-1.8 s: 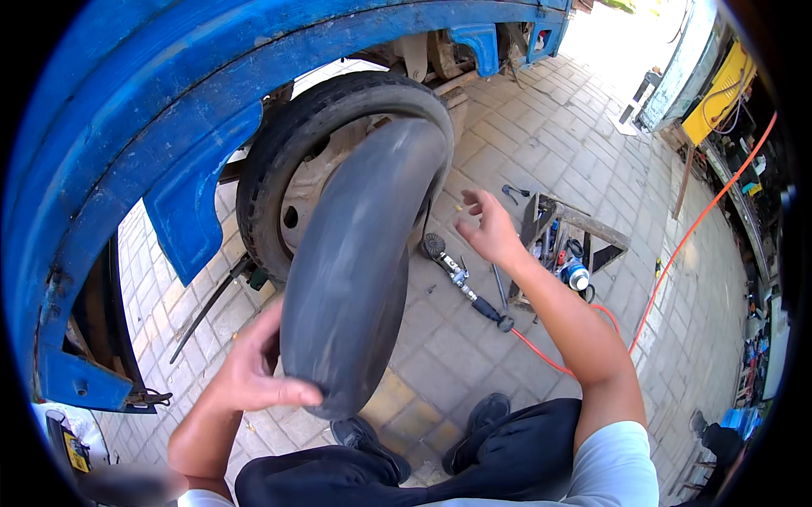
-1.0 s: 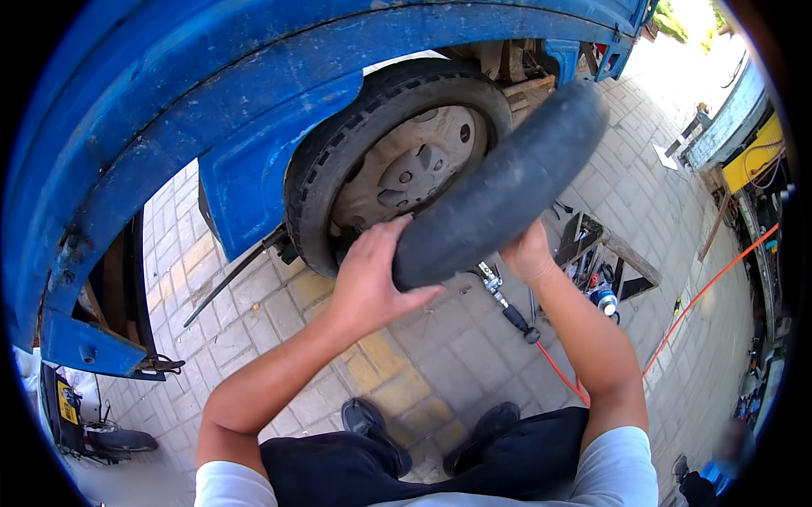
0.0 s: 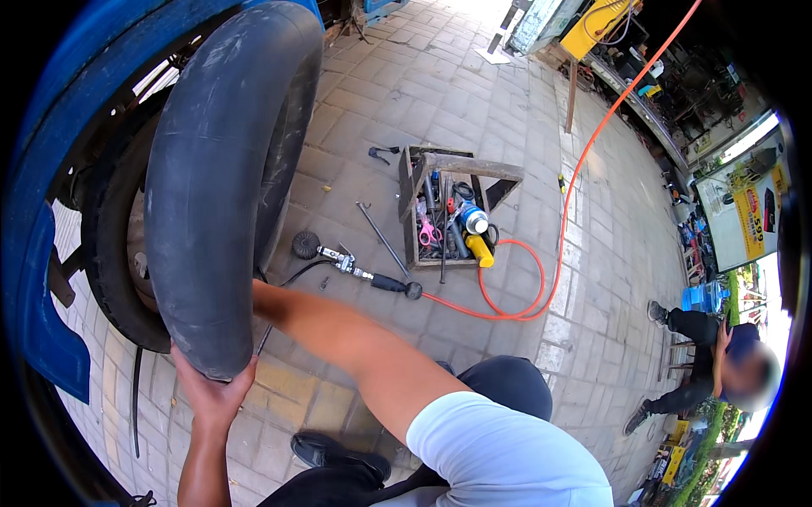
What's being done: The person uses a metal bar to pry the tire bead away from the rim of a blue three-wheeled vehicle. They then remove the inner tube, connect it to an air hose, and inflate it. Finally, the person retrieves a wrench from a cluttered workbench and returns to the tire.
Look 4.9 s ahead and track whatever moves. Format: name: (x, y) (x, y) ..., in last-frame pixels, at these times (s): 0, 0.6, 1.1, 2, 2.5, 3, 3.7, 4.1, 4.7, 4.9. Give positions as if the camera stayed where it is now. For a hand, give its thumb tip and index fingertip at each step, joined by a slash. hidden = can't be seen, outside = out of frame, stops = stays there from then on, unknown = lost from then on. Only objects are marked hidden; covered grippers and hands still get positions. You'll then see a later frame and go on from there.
left hand: (246, 362)/(184, 325) (235, 359)/(178, 320) (235, 359)/(174, 318) (266, 418)/(240, 399) (762, 231)/(746, 223) (710, 154)/(712, 170) (664, 122)/(659, 120) (659, 116)/(657, 119) (673, 114)/(672, 118) (689, 126)/(689, 130)
right hand: (195, 299)/(189, 281) (195, 279)/(193, 276) (187, 295)/(186, 285) (494, 367)/(490, 349) (678, 409)/(666, 412) (746, 142)/(736, 134) (705, 192)/(701, 200) (695, 147)/(694, 153) (691, 136)/(690, 137) (685, 132)/(686, 133)

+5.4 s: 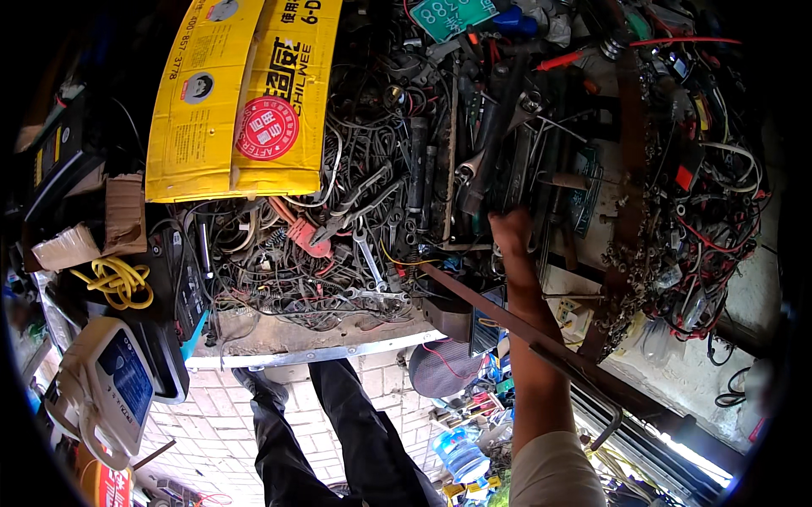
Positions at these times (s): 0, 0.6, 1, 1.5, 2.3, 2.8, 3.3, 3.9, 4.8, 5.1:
dark long-handled hammer: (495, 133) (468, 126) (468, 126) (468, 126) (468, 126) (469, 121) (475, 138) (480, 133) (482, 123) (487, 122)
large adjustable wrench: hidden (570, 218) (566, 275) (551, 222) (528, 159) (528, 159) (536, 150) (543, 143) (583, 152) (585, 147)
left hand: outside outside outside outside (293, 397)/(292, 394) (435, 198)/(415, 173) (456, 244)/(452, 221) (472, 204)/(463, 169) (484, 208)/(465, 169) (488, 207)/(469, 168)
right hand: (487, 212)/(510, 204) (576, 258)/(564, 250) (603, 305)/(592, 293) (571, 235)/(581, 223) (456, 174)/(473, 172) (509, 195)/(529, 182) (548, 198)/(547, 197) (550, 202)/(561, 193) (570, 199)/(576, 207) (573, 201)/(576, 207)

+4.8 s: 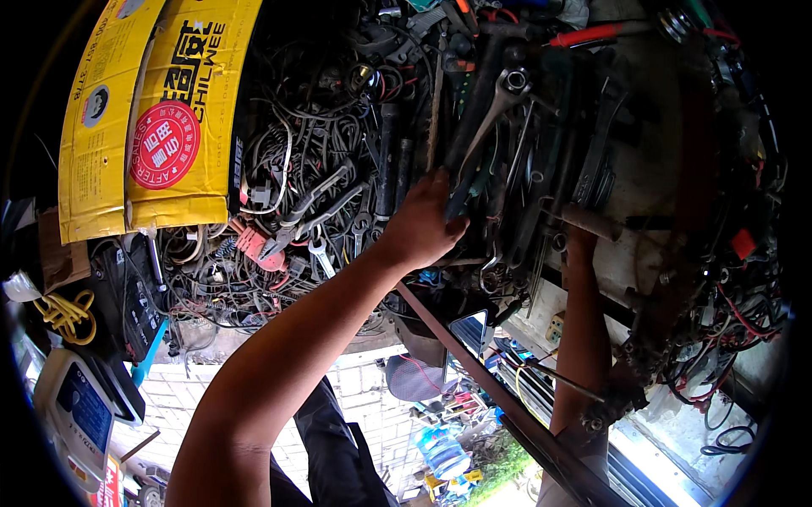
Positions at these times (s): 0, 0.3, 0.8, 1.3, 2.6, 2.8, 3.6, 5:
metal pliers: hidden hidden hidden hidden (277, 450) outside (146, 491) outside
silver ratchet wrench: (490, 120) (498, 121) (478, 134) hidden hidden hidden hidden hidden
left hand: (471, 221)/(450, 169) (476, 220)/(456, 168) (473, 182)/(476, 148) (484, 141)/(476, 121) (271, 461)/(265, 458) (236, 504)/(240, 501) outside outside
right hand: (574, 206)/(581, 216) (578, 210)/(581, 217) (502, 187)/(519, 177) (518, 193)/(532, 187) (371, 457)/(380, 431) (298, 502)/(288, 465) (172, 500)/(168, 491) outside

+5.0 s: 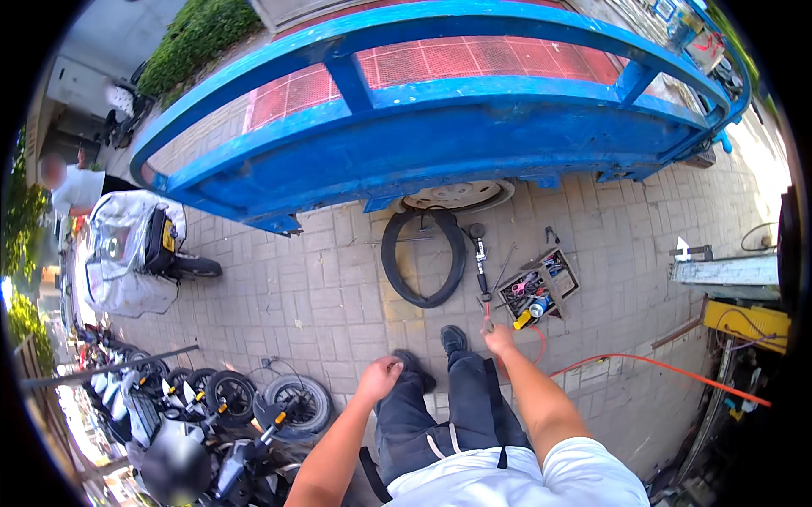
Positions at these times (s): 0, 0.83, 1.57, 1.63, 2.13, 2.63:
metal pliers: (487, 318) (418, 214) (406, 209) (407, 209) (407, 209) (426, 235)
left hand: (401, 367)/(398, 362) (396, 212)/(393, 196) (391, 207)/(383, 180) (392, 207)/(384, 180) (390, 206)/(383, 179) (396, 228)/(396, 223)
right hand: (483, 331)/(493, 331) (417, 235)/(424, 224) (406, 231)/(410, 223) (410, 231)/(412, 221) (408, 233)/(409, 221) (428, 252)/(431, 247)

